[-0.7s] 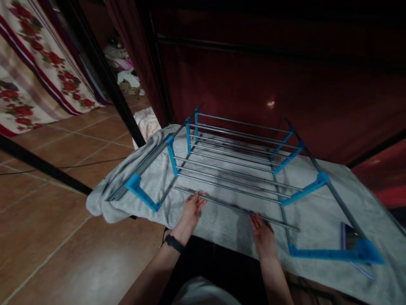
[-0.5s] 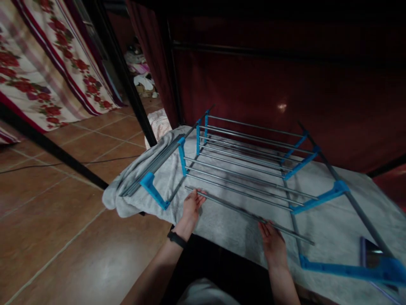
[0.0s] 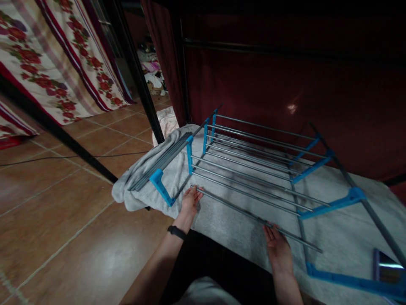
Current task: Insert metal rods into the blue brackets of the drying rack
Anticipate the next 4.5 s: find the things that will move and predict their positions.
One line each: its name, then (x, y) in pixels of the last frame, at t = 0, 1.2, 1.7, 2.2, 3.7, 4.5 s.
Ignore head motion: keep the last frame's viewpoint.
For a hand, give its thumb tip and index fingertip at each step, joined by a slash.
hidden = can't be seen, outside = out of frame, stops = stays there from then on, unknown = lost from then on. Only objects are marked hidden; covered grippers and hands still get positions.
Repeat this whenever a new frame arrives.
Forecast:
left hand: (196, 187)/(196, 188) (226, 203)/(221, 202) (225, 202)/(220, 203) (224, 202)/(219, 202) (226, 203)/(222, 203) (236, 203)/(231, 203)
right hand: (274, 229)/(277, 229) (273, 225)/(275, 226) (309, 235)/(303, 233) (320, 240)/(315, 239) (259, 219)/(264, 220) (292, 237)/(303, 243)

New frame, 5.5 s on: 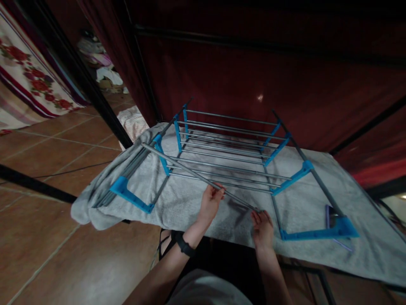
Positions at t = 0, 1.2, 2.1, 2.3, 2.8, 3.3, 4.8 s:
gray metal rod: (208, 182) (246, 147) (217, 198) (217, 199) (216, 200) (216, 200) (218, 196)
left hand: (225, 190)/(221, 188) (206, 191)/(207, 189) (194, 200)/(194, 198) (196, 201)/(194, 197) (195, 201)/(194, 198) (196, 201)/(194, 198) (189, 189)/(190, 189)
right hand: (260, 214)/(264, 212) (243, 202)/(242, 200) (270, 201)/(271, 203) (273, 203)/(273, 206) (277, 206)/(274, 206) (271, 204)/(272, 209) (269, 207)/(270, 211)

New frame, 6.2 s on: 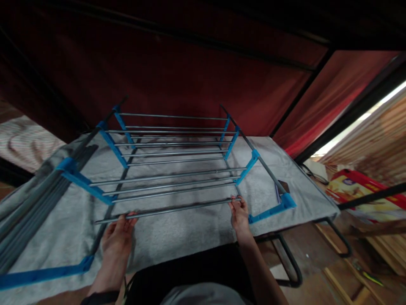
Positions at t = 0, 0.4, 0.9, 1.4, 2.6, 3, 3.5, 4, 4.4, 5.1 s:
gray metal rod: (179, 208) (180, 210) (181, 210) (185, 209) (179, 213) (181, 213) (182, 212) (177, 210) (172, 205) (188, 113)
left hand: (126, 218)/(122, 222) (127, 218)/(124, 220) (134, 219)/(130, 220) (148, 218)/(145, 218) (176, 217)/(173, 214) (189, 213)/(185, 214) (194, 213)/(188, 213) (197, 211)/(193, 210) (198, 207)/(194, 205) (173, 190)/(175, 173)
right hand: (234, 201)/(240, 201) (239, 200)/(240, 200) (234, 202)/(240, 203) (232, 202)/(238, 204) (219, 207)/(224, 204) (211, 209)/(216, 205) (201, 212)/(205, 208) (200, 211)/(204, 208) (200, 209)/(203, 206) (210, 207)/(211, 203)

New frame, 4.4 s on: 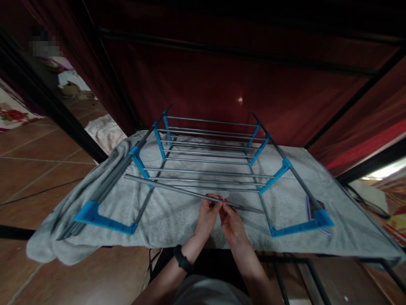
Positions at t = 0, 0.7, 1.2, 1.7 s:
gray metal rod: (200, 196) (227, 117) (205, 201) (199, 210)
left hand: (222, 202)/(219, 200) (207, 181)/(209, 167) (200, 206)/(205, 201) (197, 214)/(201, 212)
right hand: (224, 205)/(227, 203) (235, 205)/(235, 202) (247, 203)/(248, 199) (256, 207)/(258, 208)

